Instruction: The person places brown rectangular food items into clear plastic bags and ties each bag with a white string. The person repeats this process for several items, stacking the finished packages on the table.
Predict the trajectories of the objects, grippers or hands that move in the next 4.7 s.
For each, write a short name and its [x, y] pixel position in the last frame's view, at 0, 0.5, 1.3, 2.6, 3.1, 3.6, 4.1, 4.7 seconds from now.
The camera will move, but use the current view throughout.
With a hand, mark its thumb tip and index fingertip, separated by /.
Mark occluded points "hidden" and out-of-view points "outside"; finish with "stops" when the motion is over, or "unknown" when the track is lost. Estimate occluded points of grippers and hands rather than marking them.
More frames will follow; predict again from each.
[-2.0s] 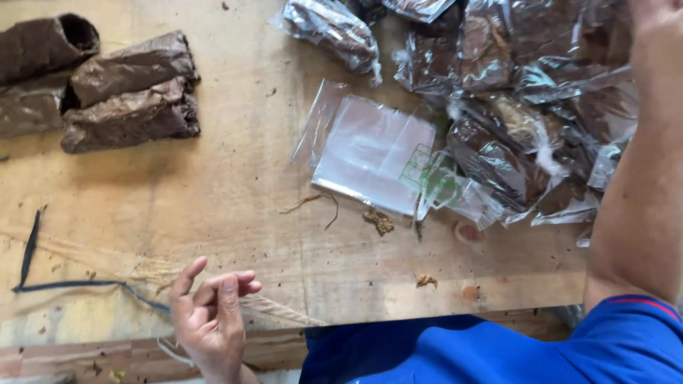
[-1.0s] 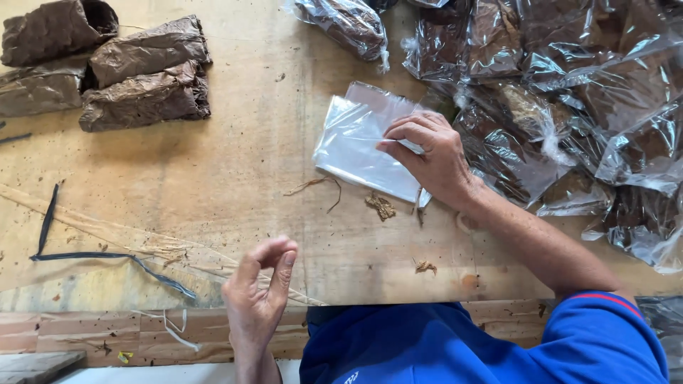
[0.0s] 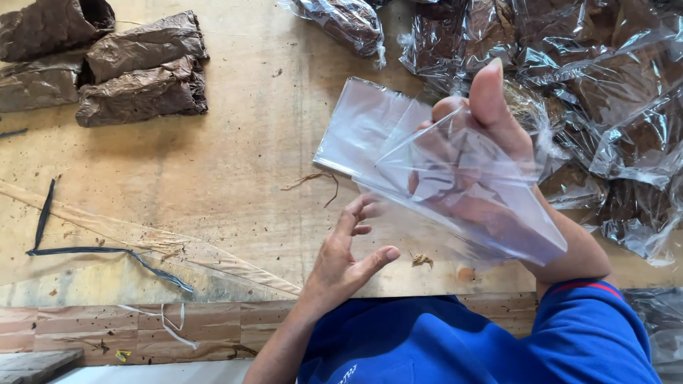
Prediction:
clear plastic bag: [464, 192] [462, 162] [461, 192] [360, 172] [360, 174] [366, 154] [367, 121] [354, 121]
left hand: [397, 254]/[378, 202] [346, 253]/[345, 244] [408, 242]/[410, 239] [267, 187]/[269, 188] [268, 197]/[272, 211] [250, 147]/[255, 153] [334, 96]/[308, 54] [420, 188]/[418, 165]
right hand: [493, 73]/[470, 131] [515, 49]/[500, 125] [515, 65]/[487, 158] [468, 163]/[444, 144] [446, 167]/[439, 156] [476, 147]/[463, 169] [458, 158]/[462, 164] [417, 183]/[425, 184]

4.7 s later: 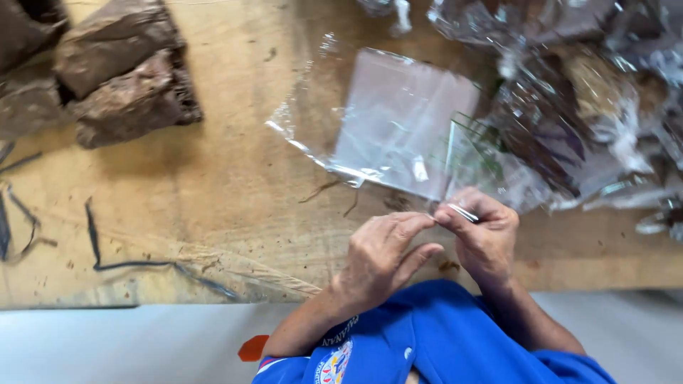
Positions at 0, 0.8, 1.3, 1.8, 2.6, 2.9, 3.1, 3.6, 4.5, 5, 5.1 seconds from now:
clear plastic bag: [363, 133] [383, 186] [390, 195] [374, 201] [388, 204] [418, 216] [407, 206] [456, 155] [432, 167] [454, 197] [445, 183]
brown folded leaf roll: [138, 101] [138, 101] [138, 101] [138, 101] [138, 101] [138, 101] [138, 101] [138, 101] [161, 116] [209, 138] [215, 150]
left hand: [436, 244]/[433, 220] [460, 278]/[469, 232] [464, 244]/[441, 233] [457, 266]/[434, 239] [408, 251]/[395, 250] [380, 228]/[372, 231] [376, 237]/[373, 231] [384, 200]/[395, 189] [148, 116]/[152, 104] [211, 147]/[188, 125] [219, 154]/[205, 133]
right hand: [436, 212]/[445, 211] [444, 266]/[457, 261] [457, 242]/[453, 229] [453, 234]/[459, 236] [454, 241]/[453, 234] [482, 244]/[475, 238] [423, 253]/[439, 232] [476, 176]/[484, 176] [466, 172]/[491, 158] [477, 171]/[484, 156] [466, 176]/[476, 150]

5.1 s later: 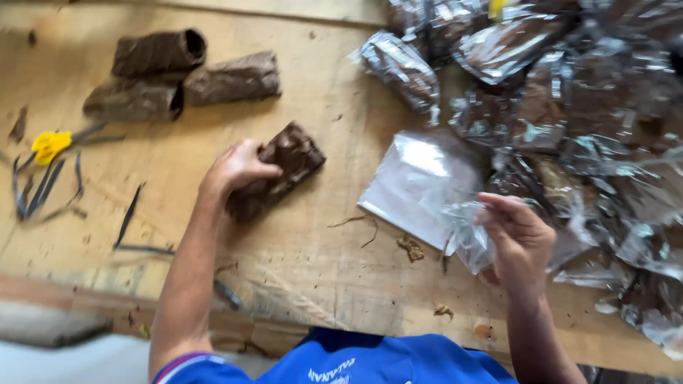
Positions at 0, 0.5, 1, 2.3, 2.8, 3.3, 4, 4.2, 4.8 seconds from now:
clear plastic bag: [464, 219] [527, 130] [448, 134] [398, 172] [373, 170] [402, 179] [416, 170] [413, 171] [404, 188]
brown folded leaf roll: [275, 172] [275, 176] [361, 280] [375, 263] [369, 240] [379, 234] [405, 257] [400, 251] [397, 256]
left hand: [280, 174]/[271, 158] [287, 185]/[276, 151] [368, 283]/[377, 256] [391, 243]/[395, 212] [381, 226]/[376, 208] [387, 225]/[379, 196] [413, 241]/[409, 211] [406, 237]/[401, 207] [402, 244]/[390, 215]
right hand: [481, 215]/[490, 196] [625, 111]/[645, 126] [401, 162]/[406, 152] [372, 205]/[371, 202] [403, 197]/[414, 176] [412, 242]/[414, 234] [444, 187]/[440, 177] [438, 201]/[446, 181] [433, 224]/[434, 216]

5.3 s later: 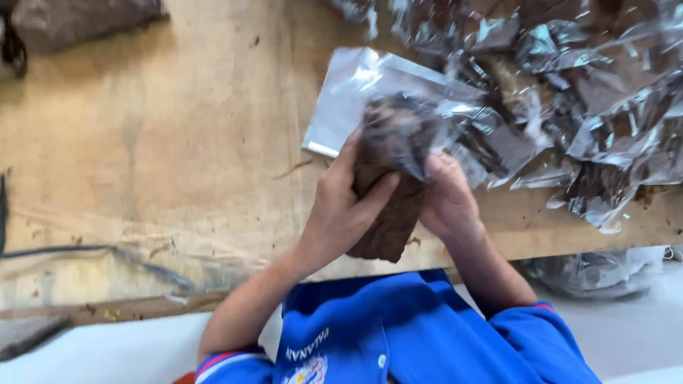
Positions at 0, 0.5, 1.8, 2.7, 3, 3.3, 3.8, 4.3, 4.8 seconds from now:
clear plastic bag: [411, 112] [385, 118] [365, 177] [365, 113] [274, 75] [330, 111] [317, 109] [329, 98] [284, 105]
brown folded leaf roll: [393, 177] [379, 211] [376, 238] [345, 174] [282, 128] [332, 150] [330, 144] [331, 125] [300, 155]
left hand: [392, 179]/[365, 120] [375, 173]/[333, 113] [336, 249]/[330, 232] [320, 231]/[305, 198] [269, 193]/[262, 159] [336, 214]/[321, 176] [326, 221]/[337, 168] [294, 198]/[281, 157] [302, 209]/[282, 171]
right hand: [411, 154]/[408, 159] [391, 173]/[388, 176] [399, 222]/[394, 213] [374, 200]/[352, 194] [372, 173]/[374, 134] [354, 168]/[370, 137] [361, 139]/[362, 133] [306, 181]/[308, 166] [322, 162]/[328, 153]

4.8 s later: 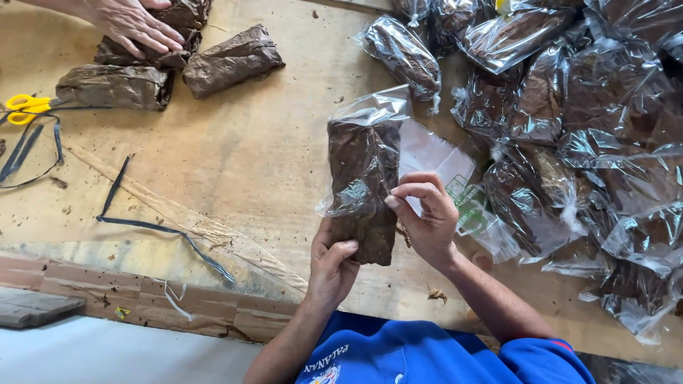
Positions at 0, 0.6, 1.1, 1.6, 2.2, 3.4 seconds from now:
clear plastic bag: [365, 149] [375, 166] [389, 166] [382, 152] [368, 170] [365, 242]
brown folded leaf roll: [363, 192] [376, 185] [392, 187] [379, 179] [365, 181] [378, 236]
left hand: [354, 238]/[344, 202] [356, 235]/[343, 200] [375, 235]/[375, 208] [361, 235]/[341, 195] [339, 210]/[329, 184] [351, 251]/[350, 223]
right hand: [387, 199]/[393, 193] [379, 267]/[387, 244] [358, 240]/[351, 237] [370, 264]/[393, 224] [349, 273]/[351, 267] [415, 219]/[418, 170]

